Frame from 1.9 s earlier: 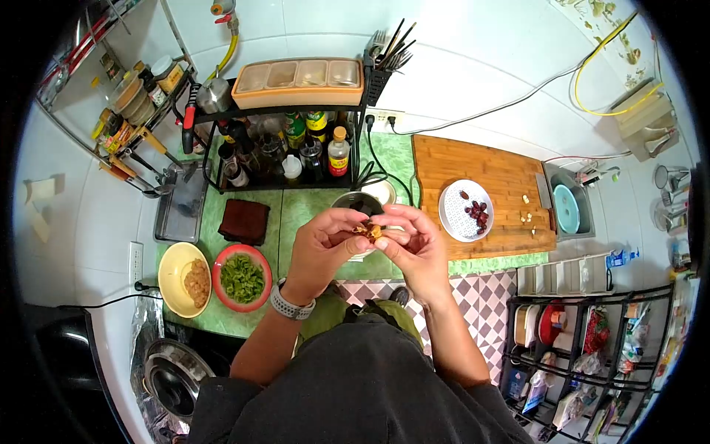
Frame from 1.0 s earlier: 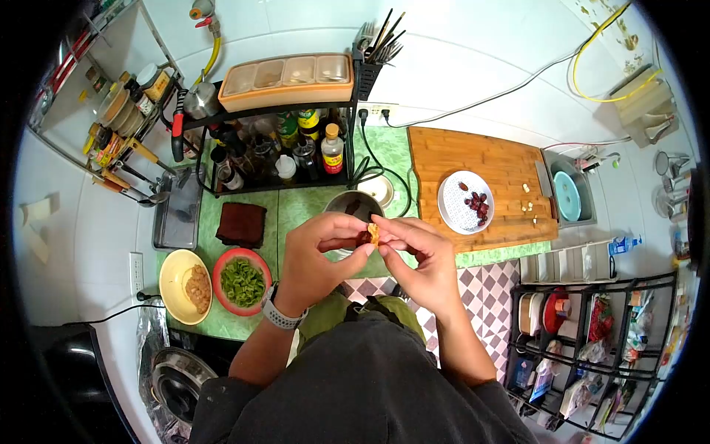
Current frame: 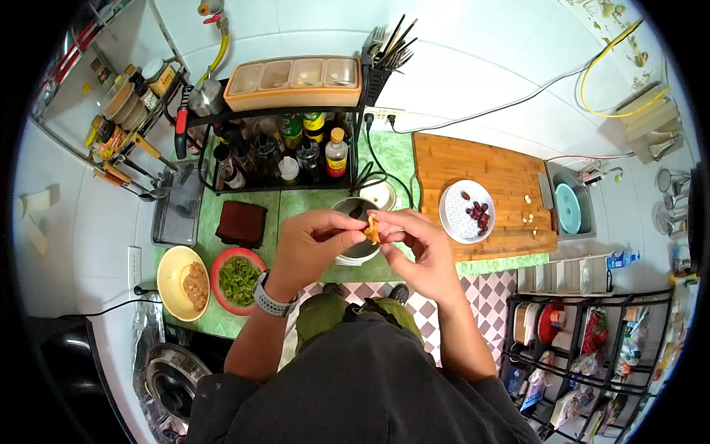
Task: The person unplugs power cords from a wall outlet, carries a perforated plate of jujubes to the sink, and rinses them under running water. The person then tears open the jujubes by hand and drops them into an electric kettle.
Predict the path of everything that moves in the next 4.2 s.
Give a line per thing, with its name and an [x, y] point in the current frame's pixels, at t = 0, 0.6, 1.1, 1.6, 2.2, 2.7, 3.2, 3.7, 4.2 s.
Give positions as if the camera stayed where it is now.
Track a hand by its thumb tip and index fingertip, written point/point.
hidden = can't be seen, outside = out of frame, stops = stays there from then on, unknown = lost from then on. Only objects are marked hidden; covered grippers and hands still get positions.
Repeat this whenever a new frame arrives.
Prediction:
dark red jujube: [372, 231] [370, 213] [520, 310] [579, 301] [613, 293] [476, 271] [471, 284] [510, 329] [535, 368]
left hand: [358, 237]/[359, 229] [362, 217]/[359, 209] [499, 304]/[505, 285] [616, 313]/[616, 309] [610, 293]/[606, 291] [471, 274]/[469, 267] [464, 285]/[464, 280] [505, 329]/[507, 324] [530, 374]/[531, 366]
right hand: [390, 247]/[379, 217] [424, 242]/[421, 216] [484, 259]/[486, 244] [533, 271]/[538, 257] [559, 273]/[562, 261] [540, 276]/[542, 264] [500, 310]/[506, 288] [506, 336]/[513, 325] [533, 372]/[539, 365]

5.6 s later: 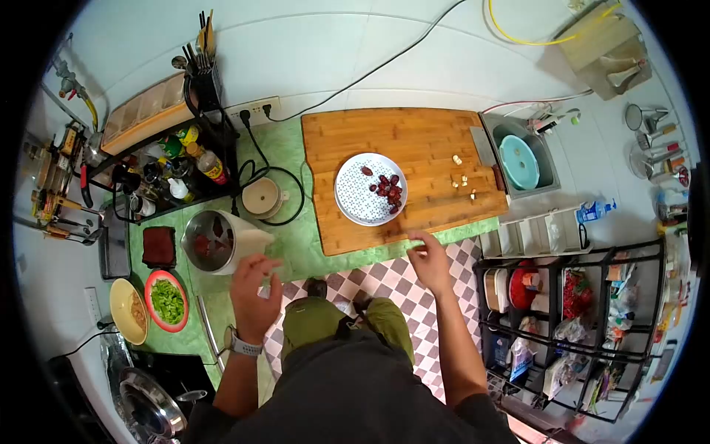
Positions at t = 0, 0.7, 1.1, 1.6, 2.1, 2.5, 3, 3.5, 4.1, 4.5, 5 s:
dark red jujube: hidden [391, 170] [410, 179] [422, 188] [409, 195] [405, 187] [392, 194] [357, 207] [255, 297] [220, 281] [197, 307]
left hand: [270, 278]/[272, 264] [341, 250]/[340, 236] [410, 189]/[402, 171] [419, 194]/[418, 180] [399, 200]/[400, 192] [395, 193]/[393, 185] [380, 198]/[379, 192] [358, 219]/[346, 202] [257, 312]/[236, 295] [235, 328]/[208, 309] [203, 325]/[189, 315]
right hand: [411, 251]/[411, 235] [396, 175]/[395, 169] [416, 186]/[411, 173] [428, 197]/[429, 186] [417, 196]/[419, 189] [406, 201]/[410, 188] [401, 199]/[400, 191] [370, 209]/[367, 201] [260, 284]/[251, 281] [227, 284]/[220, 267] [206, 311]/[198, 292]

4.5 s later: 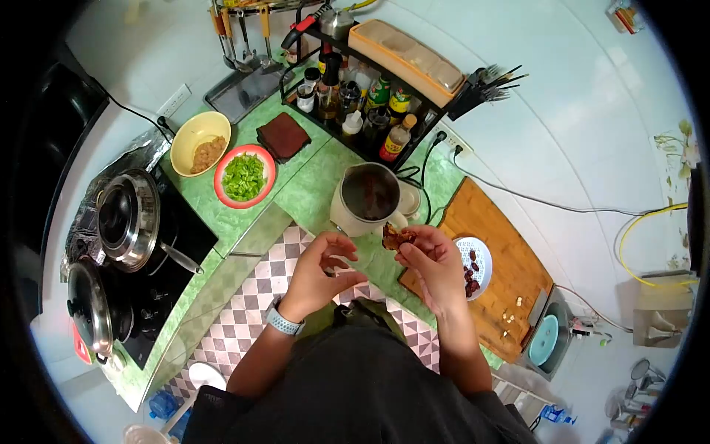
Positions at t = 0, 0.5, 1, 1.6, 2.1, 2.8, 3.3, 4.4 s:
dark red jujube: [396, 238] [346, 231] [356, 235] [353, 226] [405, 255] [418, 258] [439, 277] [428, 281]
left hand: [366, 277]/[354, 242] [337, 248]/[330, 227] [343, 243]/[343, 228] [341, 233]/[342, 222] [391, 252]/[394, 245] [405, 256]/[408, 250] [424, 278]/[427, 271] [417, 280]/[420, 274]
right hand: [404, 246]/[405, 229] [355, 243]/[360, 223] [364, 246]/[365, 229] [396, 214]/[396, 192] [418, 256]/[418, 249] [428, 269]/[436, 256] [444, 285]/[448, 276] [432, 286]/[433, 277]

